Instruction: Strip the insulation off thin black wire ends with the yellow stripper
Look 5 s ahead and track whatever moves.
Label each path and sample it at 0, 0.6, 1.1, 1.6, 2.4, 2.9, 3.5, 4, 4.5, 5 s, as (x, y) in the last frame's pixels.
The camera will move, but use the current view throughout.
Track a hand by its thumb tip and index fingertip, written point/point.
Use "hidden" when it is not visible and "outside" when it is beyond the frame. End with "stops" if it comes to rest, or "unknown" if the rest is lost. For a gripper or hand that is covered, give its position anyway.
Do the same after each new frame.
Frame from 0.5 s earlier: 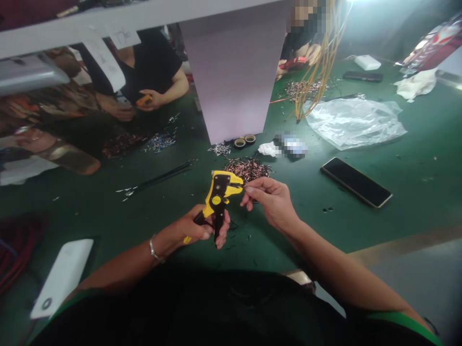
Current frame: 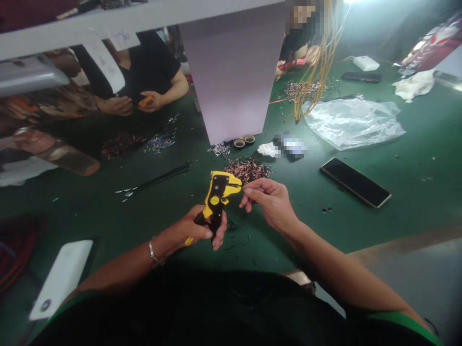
yellow and black wire stripper: (214, 201) (215, 204) (216, 207) (216, 204) (214, 200) (221, 204) (224, 202) (223, 205) (220, 203) (214, 206)
thin black wire: (243, 189) (243, 189) (243, 191) (243, 191) (236, 195) (230, 201) (234, 199) (233, 204) stops
left hand: (213, 237)/(225, 224) (219, 240)/(218, 233) (217, 243)/(219, 234) (212, 247)/(229, 221) (221, 236)/(224, 210) (227, 234)/(229, 220) (224, 231)/(232, 216) (223, 237)/(232, 217) (214, 241)/(229, 224) (213, 250)/(225, 237)
right hand: (245, 190)/(247, 192) (244, 190)/(246, 193) (243, 191)/(245, 193) (243, 190)/(245, 192) (237, 192)/(239, 194) (230, 203)/(234, 203) (233, 201)/(236, 201) (233, 204)/(236, 205) (231, 203)/(234, 204) (231, 207)/(232, 208)

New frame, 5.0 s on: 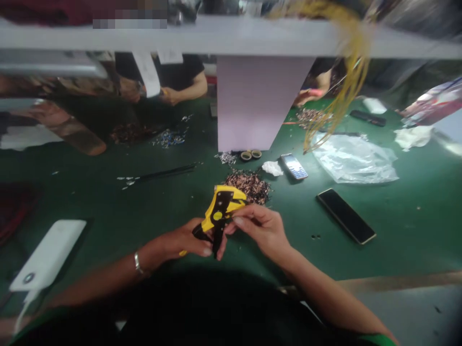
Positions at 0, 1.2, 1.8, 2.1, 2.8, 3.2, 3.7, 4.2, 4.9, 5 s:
yellow and black wire stripper: (217, 215) (213, 215) (213, 217) (212, 217) (211, 220) (207, 212) (201, 196) (204, 198) (210, 205) (211, 206)
thin black wire: (234, 219) (245, 205) (245, 206) (244, 205) (244, 208) (243, 206) (231, 221) (225, 227) (242, 208) (243, 206)
left hand: (211, 259)/(222, 247) (203, 257)/(220, 246) (203, 258)/(219, 245) (205, 257)/(218, 247) (214, 254)/(213, 248) (208, 252)/(215, 243) (211, 226)/(212, 219) (214, 229)/(212, 223) (208, 238)/(218, 229) (207, 242)/(220, 232)
right hand: (234, 222)/(234, 221) (247, 206)/(246, 207) (247, 207)/(244, 209) (247, 208)/(245, 210) (246, 209)/(245, 211) (247, 207)/(247, 208) (236, 219)/(233, 222) (227, 227)/(224, 229) (243, 208)/(245, 210) (245, 207)/(247, 208)

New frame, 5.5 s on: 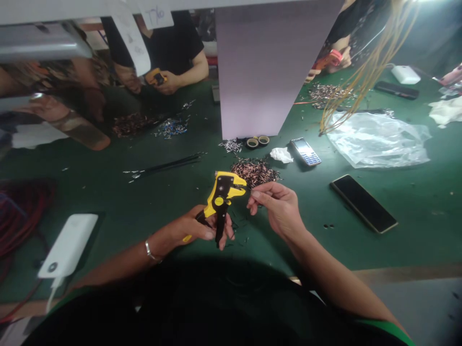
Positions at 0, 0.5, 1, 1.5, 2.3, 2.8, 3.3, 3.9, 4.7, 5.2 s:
yellow and black wire stripper: (219, 202) (216, 200) (218, 200) (224, 207) (224, 208) (223, 205) (223, 203) (226, 201) (220, 199) (215, 191)
thin black wire: (251, 192) (249, 194) (244, 203) (238, 208) (236, 208) (237, 207) (237, 206) (237, 203) (228, 209) (254, 201)
left hand: (212, 240)/(230, 227) (208, 238)/(230, 225) (215, 238)/(229, 222) (227, 241)/(229, 234) (227, 234)/(223, 228) (226, 230)/(219, 226) (227, 229)/(219, 228) (225, 223)/(220, 222) (223, 226)/(223, 214) (219, 221)/(223, 207)
right hand: (253, 194)/(255, 195) (252, 196)/(254, 196) (249, 203)/(244, 208) (242, 210)/(237, 218) (240, 210)/(235, 216) (237, 210)/(235, 213) (209, 228)/(215, 224) (209, 219)/(218, 223) (226, 216)/(227, 215) (258, 201)/(256, 203)

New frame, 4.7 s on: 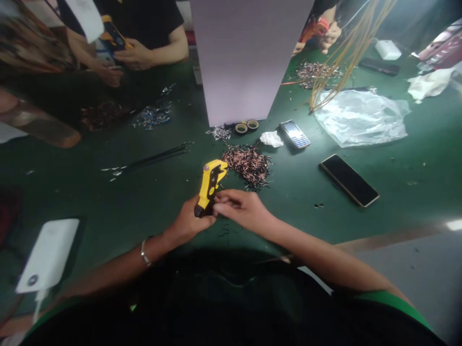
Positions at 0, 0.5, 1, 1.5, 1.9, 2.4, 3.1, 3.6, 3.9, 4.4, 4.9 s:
yellow and black wire stripper: (209, 189) (204, 182) (201, 181) (204, 186) (195, 180) (201, 185) (204, 190) (208, 194) stops
thin black wire: (218, 199) (244, 189) (237, 187) (232, 188) (224, 194) (221, 198) (239, 175) (238, 177) stops
left hand: (215, 216)/(214, 204) (210, 212)/(213, 198) (207, 212)/(213, 200) (205, 221)/(218, 205) (196, 220)/(214, 202) (199, 222)/(217, 211) (196, 231)/(219, 214) (201, 235)/(222, 218) (203, 236)/(222, 219) stops
right hand: (217, 206)/(218, 205) (248, 188)/(247, 190) (248, 188)/(244, 192) (233, 183)/(236, 184) (225, 189)/(227, 190) (221, 199)/(225, 197) (243, 173)/(247, 177) (240, 175)/(243, 180) (238, 177)/(242, 182) stops

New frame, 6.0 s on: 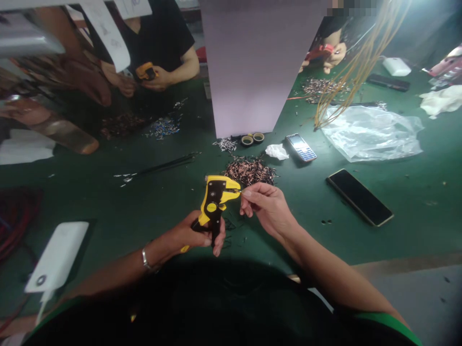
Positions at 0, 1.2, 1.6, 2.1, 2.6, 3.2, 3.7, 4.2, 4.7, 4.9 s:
yellow and black wire stripper: (212, 208) (214, 207) (203, 197) (202, 190) (202, 193) (215, 206) (220, 210) stops
thin black wire: (242, 193) (246, 196) (239, 198) (223, 218) (224, 217) (234, 206) (232, 209) stops
left hand: (213, 246)/(224, 232) (221, 240)/(216, 235) (215, 230)/(216, 222) (218, 219)/(217, 212) (217, 223)/(216, 215) (224, 242)/(226, 234) (226, 243)/(228, 237) (227, 241)/(226, 237) (226, 238)/(223, 238) (226, 237)/(223, 234)
right hand: (243, 193)/(248, 198) (245, 196)/(250, 200) (243, 199)/(247, 202) (225, 220)/(225, 225) (225, 219)/(228, 222) (240, 206)/(234, 211) (237, 210)/(230, 214) (234, 215)/(228, 217) stops

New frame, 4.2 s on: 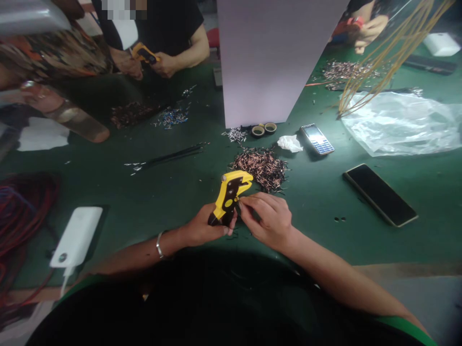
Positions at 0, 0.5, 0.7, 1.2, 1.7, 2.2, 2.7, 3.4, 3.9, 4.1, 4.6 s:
yellow and black wire stripper: (227, 201) (227, 202) (228, 202) (227, 201) (221, 191) (218, 192) (219, 196) (223, 207) (226, 212) (226, 211) (226, 206)
thin black wire: (239, 201) (238, 202) (237, 202) (236, 201) (240, 193) (238, 147) (213, 145) (159, 165) hidden hidden hidden
thin black wire: hidden hidden hidden hidden hidden hidden hidden hidden (167, 178) (166, 177) (147, 164)
left hand: (234, 232)/(233, 228) (233, 229)/(230, 229) (233, 228)/(230, 225) (234, 224)/(227, 220) (228, 221)/(230, 213) (224, 223)/(231, 213) (223, 229)/(229, 218) (228, 236)/(232, 226) (232, 241)/(234, 228) stops
right hand: (243, 206)/(236, 208) (243, 206)/(234, 208) (242, 206)/(235, 208) (241, 205)/(236, 206) (246, 196)/(241, 199) (240, 146)/(240, 149) (218, 143)/(219, 143) (172, 161)/(171, 163) (174, 173)/(176, 177) (173, 173)/(175, 175) (163, 160)/(165, 166)

